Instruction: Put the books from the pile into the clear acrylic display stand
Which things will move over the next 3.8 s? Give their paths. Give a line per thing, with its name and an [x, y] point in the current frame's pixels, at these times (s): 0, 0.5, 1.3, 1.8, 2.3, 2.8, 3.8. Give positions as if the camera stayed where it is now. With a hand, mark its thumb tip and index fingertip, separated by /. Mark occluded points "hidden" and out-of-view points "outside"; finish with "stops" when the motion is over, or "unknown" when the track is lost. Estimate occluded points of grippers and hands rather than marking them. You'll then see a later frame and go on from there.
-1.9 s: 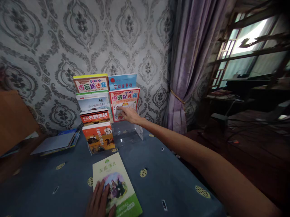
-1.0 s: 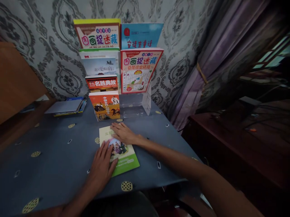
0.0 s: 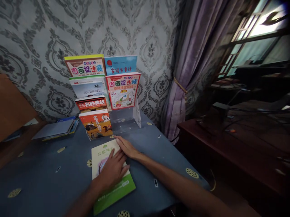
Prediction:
cream and green illustrated book: [110, 171] [113, 167] [111, 167] [115, 163] [122, 124] [125, 90] [126, 105]
left hand: [128, 166]/[130, 154] [127, 196]/[133, 177] [95, 161]/[94, 153] [96, 159]/[97, 154] [109, 120]/[111, 120] [112, 88]/[113, 88] [115, 100]/[116, 101]
right hand: [116, 139]/[112, 137] [114, 156]/[112, 145] [114, 171]/[111, 156] [121, 151]/[118, 146] [133, 115]/[131, 116] [137, 86]/[135, 83] [135, 100]/[135, 100]

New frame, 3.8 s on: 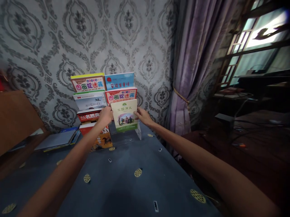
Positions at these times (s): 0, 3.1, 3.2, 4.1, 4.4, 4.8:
cream and green illustrated book: [125, 116] [121, 99] [122, 99] [122, 103] stops
left hand: [114, 112]/[115, 112] [111, 99]/[111, 94] [111, 98]/[111, 96] [112, 101]/[112, 101] [111, 101]/[110, 104] [108, 93]/[112, 91]
right hand: [133, 112]/[133, 111] [132, 94]/[130, 92] [133, 94]/[130, 91] unknown

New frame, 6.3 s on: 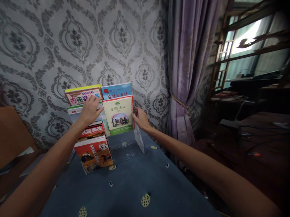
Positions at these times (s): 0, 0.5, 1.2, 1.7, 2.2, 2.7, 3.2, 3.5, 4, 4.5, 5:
left hand: [103, 107]/[103, 100] [88, 106]/[89, 101] [60, 174]/[63, 169] [58, 185]/[62, 180] [59, 186]/[64, 181] [61, 185]/[65, 182] [62, 186]/[66, 182] [62, 187]/[67, 183] [61, 183]/[66, 178] [56, 168]/[58, 157] [52, 166]/[57, 162]
right hand: [133, 114]/[132, 110] [135, 115]/[134, 111] [111, 143]/[102, 141] [105, 108]/[103, 105] [104, 105]/[104, 105] [102, 104]/[102, 104] [101, 104]/[102, 104] [101, 104]/[101, 105] [101, 105]/[102, 103] [97, 179]/[85, 180] [88, 211]/outside

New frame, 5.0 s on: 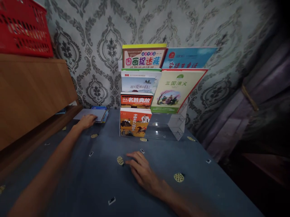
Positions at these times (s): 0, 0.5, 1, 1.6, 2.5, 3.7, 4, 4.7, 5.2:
gray-blue notebook: [89, 115] [90, 115] [89, 123] [117, 168] [117, 166] [119, 168] [119, 165] [137, 175] [138, 178]
left hand: [95, 121]/[97, 119] [97, 120]/[99, 122] [100, 127]/[103, 125] [134, 179]/[136, 175] [105, 158]/[107, 149] [109, 163]/[110, 157] [121, 185]/[120, 169] [121, 176]/[125, 179] [119, 168]/[117, 170]
right hand: [132, 165]/[125, 166] [132, 165]/[125, 167] [132, 165]/[125, 168] [137, 157]/[130, 154] [125, 163]/[126, 147] [122, 202]/[122, 169] [133, 192]/[131, 167] [143, 174]/[142, 161] [148, 169]/[142, 163]

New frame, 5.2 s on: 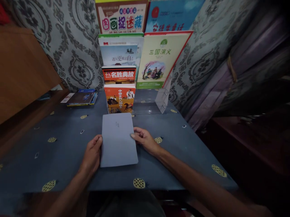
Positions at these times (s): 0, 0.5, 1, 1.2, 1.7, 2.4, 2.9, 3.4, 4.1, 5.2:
gray-blue notebook: [118, 139] [122, 144] [122, 145] [122, 144] [121, 144] [120, 143] [121, 145] [120, 144] [121, 144] [126, 136]
left hand: [104, 136]/[105, 139] [112, 145]/[109, 128] [111, 151]/[106, 127] [111, 151]/[106, 127] [109, 178]/[115, 156] [108, 172]/[115, 157] [117, 129]/[122, 121] [127, 140]/[135, 131] [112, 139]/[113, 131] [115, 120]/[121, 122]
right hand: [130, 134]/[127, 132] [127, 136]/[123, 134] [116, 133]/[117, 123] [121, 132]/[121, 122] [121, 131]/[121, 122] [122, 168]/[118, 152] [135, 132]/[131, 125] [140, 127]/[136, 123] [128, 146]/[126, 136] [128, 127]/[126, 121]

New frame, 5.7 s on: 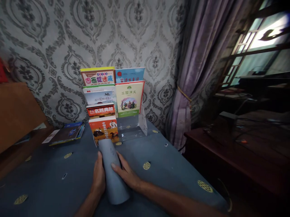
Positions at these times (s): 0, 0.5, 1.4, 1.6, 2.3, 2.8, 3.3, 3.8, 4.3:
gray-blue notebook: [112, 171] [113, 165] [115, 162] [117, 161] [129, 148] [135, 115] [138, 106] [135, 109] [132, 112]
left hand: [100, 150]/[107, 152] [106, 149]/[106, 150] [99, 152]/[100, 151] [103, 151]/[102, 151] [118, 147]/[113, 159] [126, 118]/[122, 128] [127, 107]/[127, 108] [126, 109]/[127, 110] [129, 115]/[126, 109]
right hand: [111, 165]/[112, 150] [121, 156]/[115, 155] [125, 145]/[121, 153] [129, 145]/[124, 151] [146, 142]/[140, 150] [151, 113]/[149, 119] [150, 101]/[148, 99] [146, 107]/[145, 106] [143, 111]/[141, 111]

